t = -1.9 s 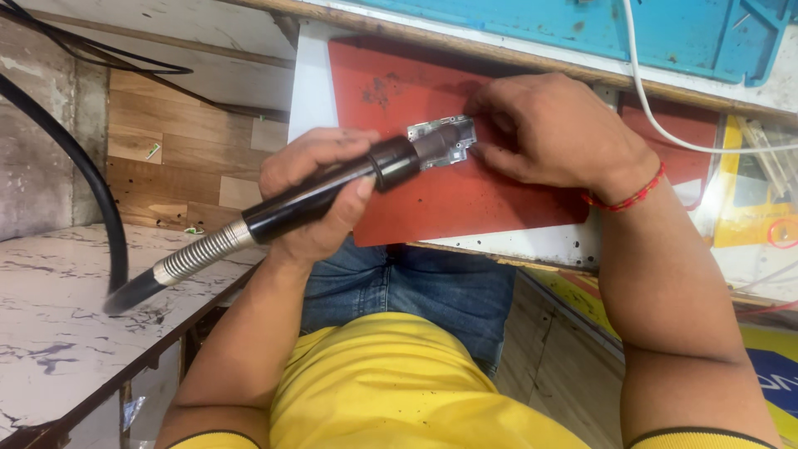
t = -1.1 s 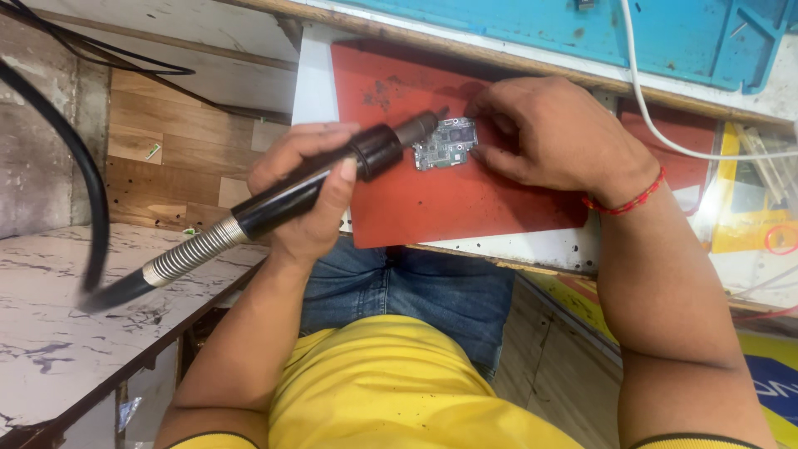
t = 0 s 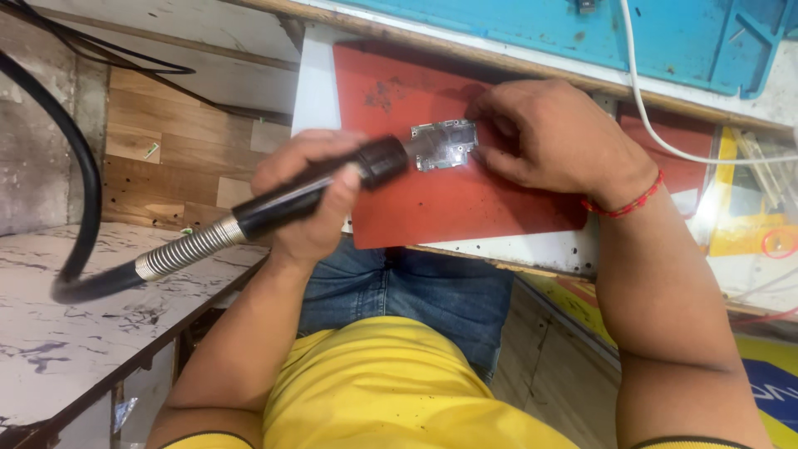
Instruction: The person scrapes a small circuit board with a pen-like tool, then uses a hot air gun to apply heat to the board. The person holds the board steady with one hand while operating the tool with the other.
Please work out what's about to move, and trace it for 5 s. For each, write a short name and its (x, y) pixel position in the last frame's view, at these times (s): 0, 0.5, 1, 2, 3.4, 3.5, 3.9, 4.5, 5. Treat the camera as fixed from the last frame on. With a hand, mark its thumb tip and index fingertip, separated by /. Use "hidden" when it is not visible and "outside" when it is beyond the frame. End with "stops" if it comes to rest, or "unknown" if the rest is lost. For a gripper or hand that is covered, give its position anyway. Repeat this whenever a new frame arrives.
left hand: (354, 167)/(350, 143) (355, 174)/(350, 149) (363, 177)/(358, 153) (363, 187)/(360, 160) (359, 179)/(350, 155) (360, 184)/(355, 160) (355, 172)/(350, 147) (362, 186)/(357, 157) (357, 172)/(350, 145)

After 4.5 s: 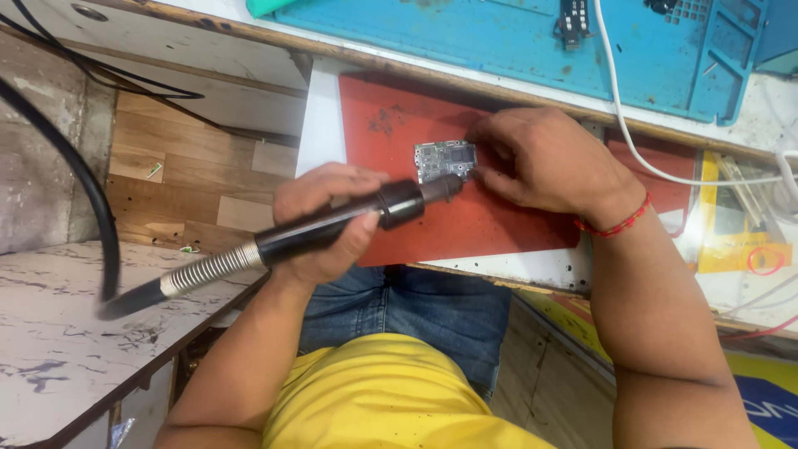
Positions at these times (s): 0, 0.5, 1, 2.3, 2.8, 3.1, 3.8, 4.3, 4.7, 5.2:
black hot air gun: (314, 229) (307, 228) (303, 220) (307, 219) (320, 224) (325, 226) (308, 228) (310, 225) (305, 224) (282, 223)
left hand: (368, 208)/(363, 181) (364, 195)/(357, 170) (363, 194)/(359, 171) (369, 192)/(362, 168) (383, 202)/(374, 176) (389, 207)/(376, 177) (369, 202)/(362, 177) (372, 206)/(367, 180) (368, 207)/(363, 180) (339, 192)/(339, 170)
right hand: (481, 170)/(475, 142) (482, 174)/(472, 148) (482, 175)/(474, 152) (479, 173)/(471, 149) (479, 173)/(472, 147) (479, 173)/(470, 148) (479, 173)/(471, 146) (479, 174)/(471, 147) (481, 173)/(475, 145) (474, 178)/(468, 77)

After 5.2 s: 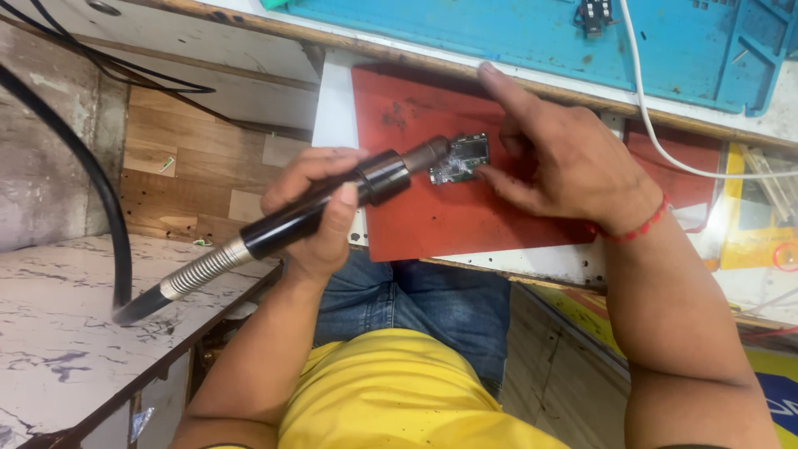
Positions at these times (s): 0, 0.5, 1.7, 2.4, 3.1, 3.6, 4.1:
black hot air gun: (299, 218) (317, 218) (315, 222) (324, 233) (318, 218) (314, 211) (327, 220)
left hand: (356, 187)/(356, 164) (375, 191)/(370, 167) (374, 199)/(371, 177) (382, 204)/(377, 176) (378, 187)/(371, 162) (381, 193)/(373, 170) (388, 201)/(380, 173)
right hand: (492, 173)/(489, 68) (501, 150)/(501, 56) (499, 165)/(483, 136) (500, 163)/(489, 133) stops

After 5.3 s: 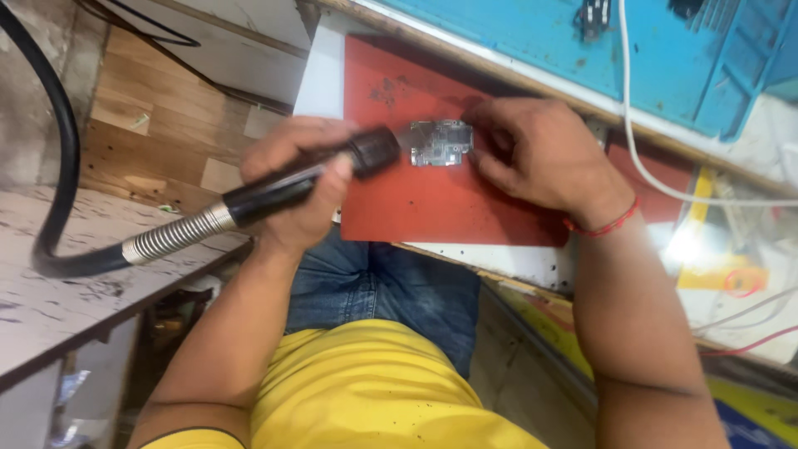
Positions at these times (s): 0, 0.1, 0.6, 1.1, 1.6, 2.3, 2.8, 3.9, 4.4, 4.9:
black hot air gun: (284, 187) (287, 180) (294, 194) (292, 192) (291, 191) (281, 176) (274, 168) (284, 173) (282, 172) (289, 178)
left hand: (347, 158)/(341, 134) (355, 170)/(352, 142) (359, 175)/(351, 153) (355, 168)/(351, 142) (357, 161)/(353, 135) (347, 153)/(340, 127) (346, 151)/(341, 128) (352, 154)/(345, 128) (355, 159)/(347, 134) (356, 163)/(352, 138)
right hand: (478, 150)/(469, 116) (482, 148)/(471, 117) (477, 152)/(467, 117) (476, 151)/(465, 108) (478, 147)/(466, 108) (478, 150)/(464, 113) (474, 141)/(462, 101) (477, 146)/(469, 117) stops

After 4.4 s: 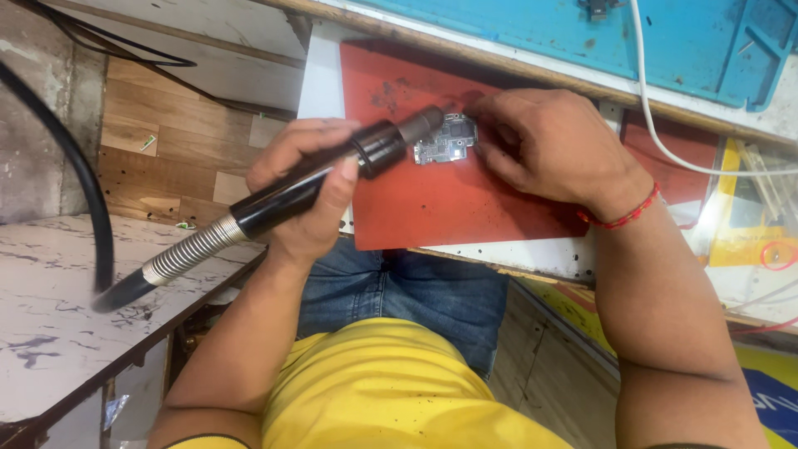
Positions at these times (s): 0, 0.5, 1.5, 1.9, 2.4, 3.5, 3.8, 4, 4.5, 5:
black hot air gun: (291, 195) (299, 200) (308, 213) (296, 198) (308, 211) (298, 202) (296, 204) (309, 212) (296, 198) (294, 195)

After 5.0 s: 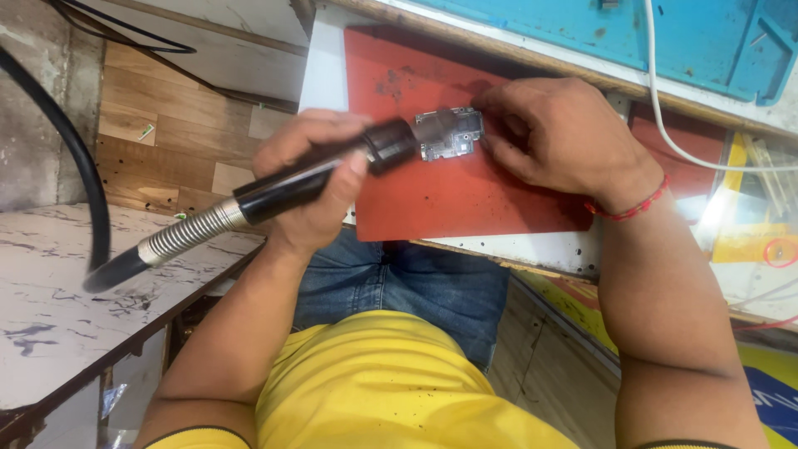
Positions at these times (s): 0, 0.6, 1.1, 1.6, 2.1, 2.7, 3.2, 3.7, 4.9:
black hot air gun: (297, 183) (303, 193) (295, 188) (289, 189) (297, 195) (304, 195) (307, 196) (310, 197) (298, 189)

